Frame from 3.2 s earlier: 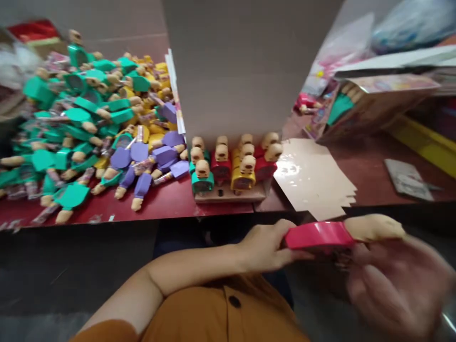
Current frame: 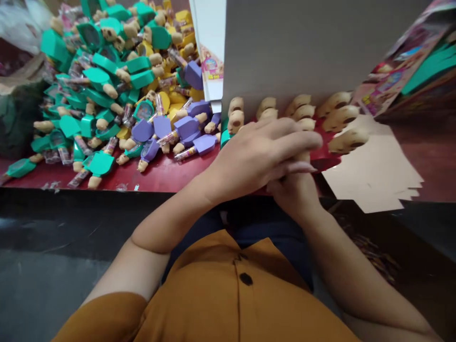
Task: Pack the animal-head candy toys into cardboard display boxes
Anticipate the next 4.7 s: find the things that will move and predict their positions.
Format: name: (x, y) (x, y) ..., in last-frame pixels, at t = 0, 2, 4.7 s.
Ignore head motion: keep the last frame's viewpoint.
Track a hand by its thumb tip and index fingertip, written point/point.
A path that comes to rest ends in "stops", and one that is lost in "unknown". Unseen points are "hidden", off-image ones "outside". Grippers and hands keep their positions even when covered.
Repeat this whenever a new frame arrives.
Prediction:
printed display box filled with toys: (296, 90) (293, 77) (419, 235)
left hand: (318, 168)/(318, 151) (206, 61)/(218, 52) (218, 153)/(229, 143)

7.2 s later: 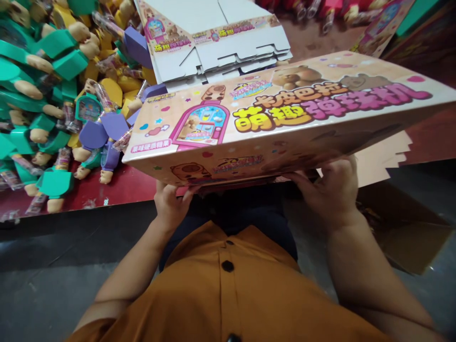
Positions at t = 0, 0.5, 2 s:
printed display box filled with toys: (278, 123) (276, 125) (257, 129)
left hand: (195, 183)/(183, 188) (191, 188)/(192, 183) unknown
right hand: (281, 170)/(298, 171) (283, 175)/(289, 174) unknown

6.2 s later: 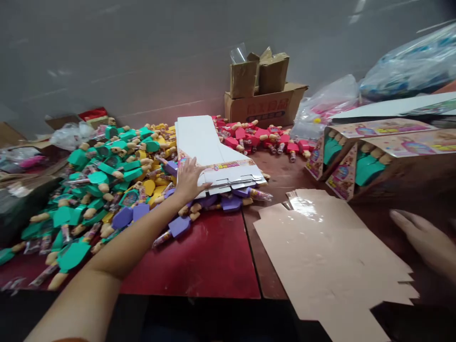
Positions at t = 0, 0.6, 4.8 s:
white folding display box blank: (210, 152) (203, 141) outside
beige die-cut cardboard sheets: (331, 256) (343, 243) (337, 254)
left hand: (209, 185)/(206, 172) (177, 160)/(180, 159) outside
right hand: (393, 206)/(383, 201) (309, 292)/(301, 255) unknown

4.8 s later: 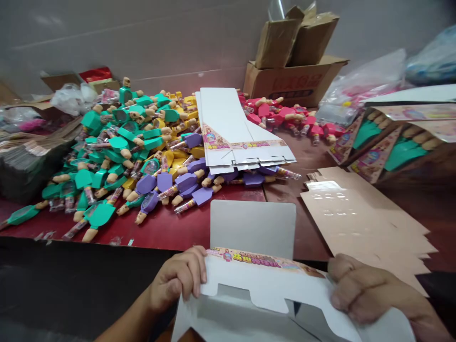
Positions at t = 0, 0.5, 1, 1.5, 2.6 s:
white folding display box blank: (267, 285) (275, 294) outside (276, 317) (261, 279)
left hand: (184, 286)/(182, 304) (187, 293)/(198, 294) outside/(263, 287) (263, 337)/(266, 276) (243, 277)/(239, 274)

